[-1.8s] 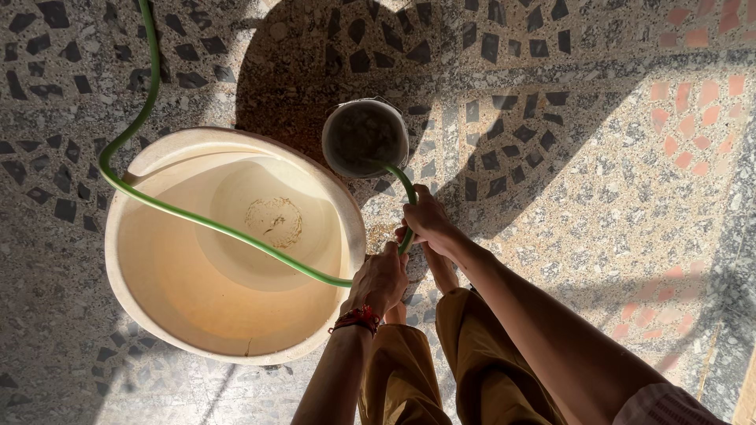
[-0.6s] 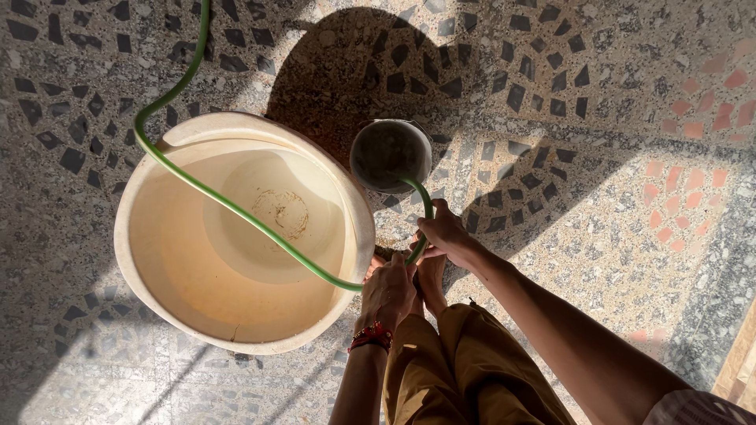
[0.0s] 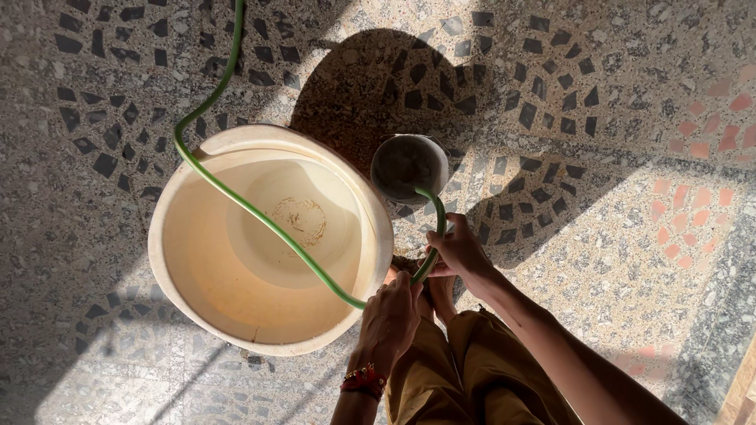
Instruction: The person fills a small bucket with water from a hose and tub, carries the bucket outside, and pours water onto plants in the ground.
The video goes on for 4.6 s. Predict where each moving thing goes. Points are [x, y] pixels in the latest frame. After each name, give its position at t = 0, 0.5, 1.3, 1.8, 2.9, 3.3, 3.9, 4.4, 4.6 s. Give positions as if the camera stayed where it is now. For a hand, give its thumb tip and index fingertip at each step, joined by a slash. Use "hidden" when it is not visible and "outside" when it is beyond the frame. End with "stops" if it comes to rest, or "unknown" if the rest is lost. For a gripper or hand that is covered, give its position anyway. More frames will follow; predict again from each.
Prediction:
green garden hose: [250, 209] [189, 269] [240, 252] [210, 226] [210, 226] [210, 226] [210, 226] hidden hidden
small grey-white bucket with wire handle: [409, 169] [409, 169] [409, 169] [409, 169] [417, 161] [439, 189] outside hidden hidden
left hand: [419, 284]/[406, 292] [332, 357]/[325, 366] [366, 226]/[362, 228] [366, 247]/[352, 241] [400, 182]/[404, 160] [434, 211]/[422, 204] outside unknown
right hand: [430, 235]/[445, 219] [330, 296]/[344, 270] [350, 204]/[339, 188] [358, 200]/[345, 196] [409, 192]/[411, 197] [433, 232]/[437, 232] outside unknown

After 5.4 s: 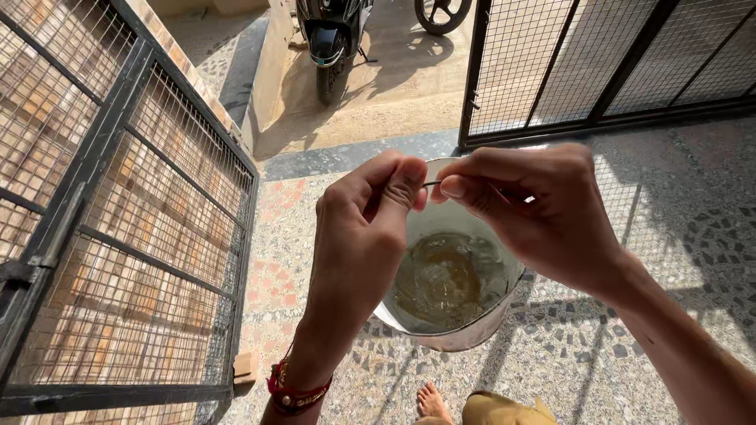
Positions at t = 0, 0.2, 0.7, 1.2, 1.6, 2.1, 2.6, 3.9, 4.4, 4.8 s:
small grey-white bucket with wire handle: [446, 262] [413, 114] outside outside outside outside outside outside outside outside
left hand: [416, 154]/[422, 196] [396, 35]/[398, 79] outside outside outside outside outside outside outside outside
right hand: [453, 183]/[444, 183] [424, 66]/[419, 67] outside outside outside outside outside outside outside outside

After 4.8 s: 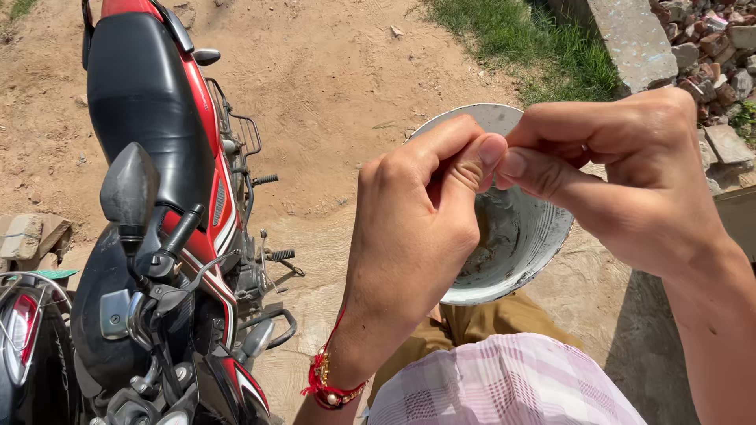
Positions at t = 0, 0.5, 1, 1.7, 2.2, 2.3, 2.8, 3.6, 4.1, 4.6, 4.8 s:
small grey-white bucket with wire handle: [496, 215] outside outside outside outside outside outside outside outside outside outside
left hand: [497, 135]/[492, 163] outside outside outside outside outside outside outside outside outside outside
right hand: [497, 155]/[507, 161] outside outside outside outside outside outside outside outside outside outside

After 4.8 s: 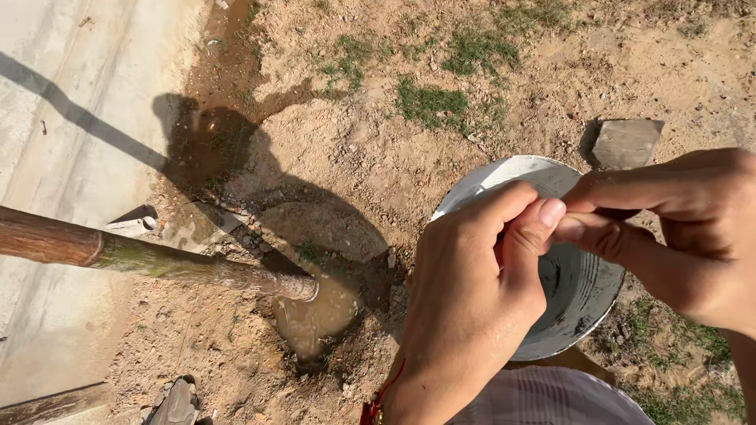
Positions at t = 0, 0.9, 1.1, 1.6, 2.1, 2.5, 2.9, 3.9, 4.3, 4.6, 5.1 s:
small grey-white bucket with wire handle: [550, 262] outside outside outside outside outside outside outside outside outside outside
left hand: [556, 205]/[537, 241] outside outside outside outside outside outside outside outside outside outside
right hand: [579, 224]/[559, 222] outside outside outside outside outside outside outside outside outside outside

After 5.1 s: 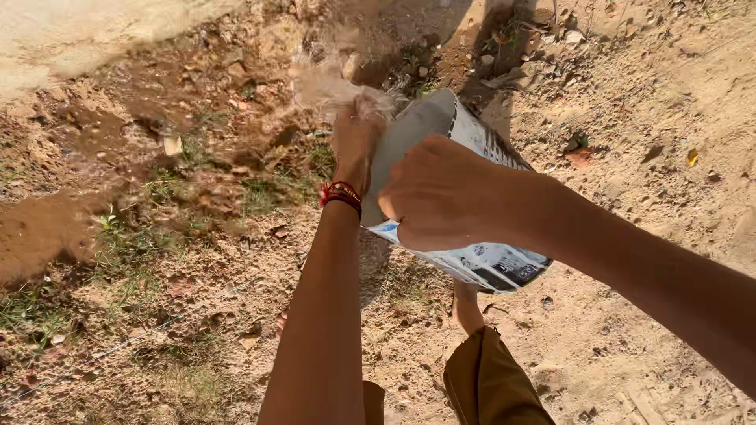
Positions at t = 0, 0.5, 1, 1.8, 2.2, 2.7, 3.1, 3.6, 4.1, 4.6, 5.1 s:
small grey-white bucket with wire handle: [463, 189] [592, 114] [645, 140] outside outside outside outside outside outside outside outside
left hand: [378, 112]/[368, 99] [458, 24]/[462, 19] [428, 79]/[435, 91] outside outside outside outside outside outside outside outside
right hand: [418, 220]/[425, 217] [601, 211]/[569, 209] [587, 222]/[589, 223] outside outside outside outside outside outside outside outside

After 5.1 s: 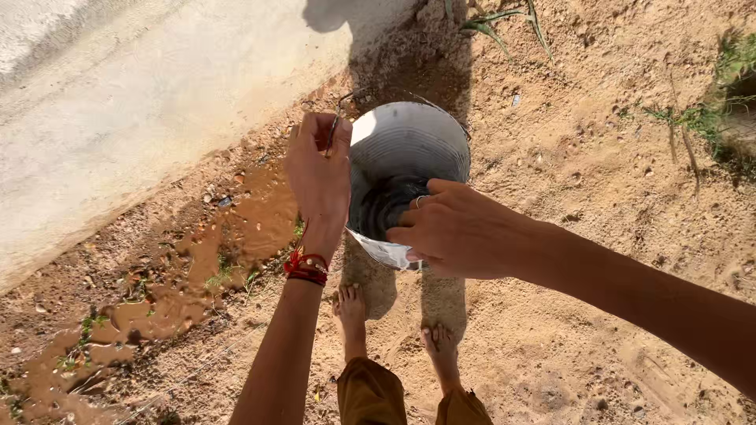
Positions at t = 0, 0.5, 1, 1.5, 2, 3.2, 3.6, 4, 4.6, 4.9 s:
right hand: [414, 262]/[402, 244] outside unknown

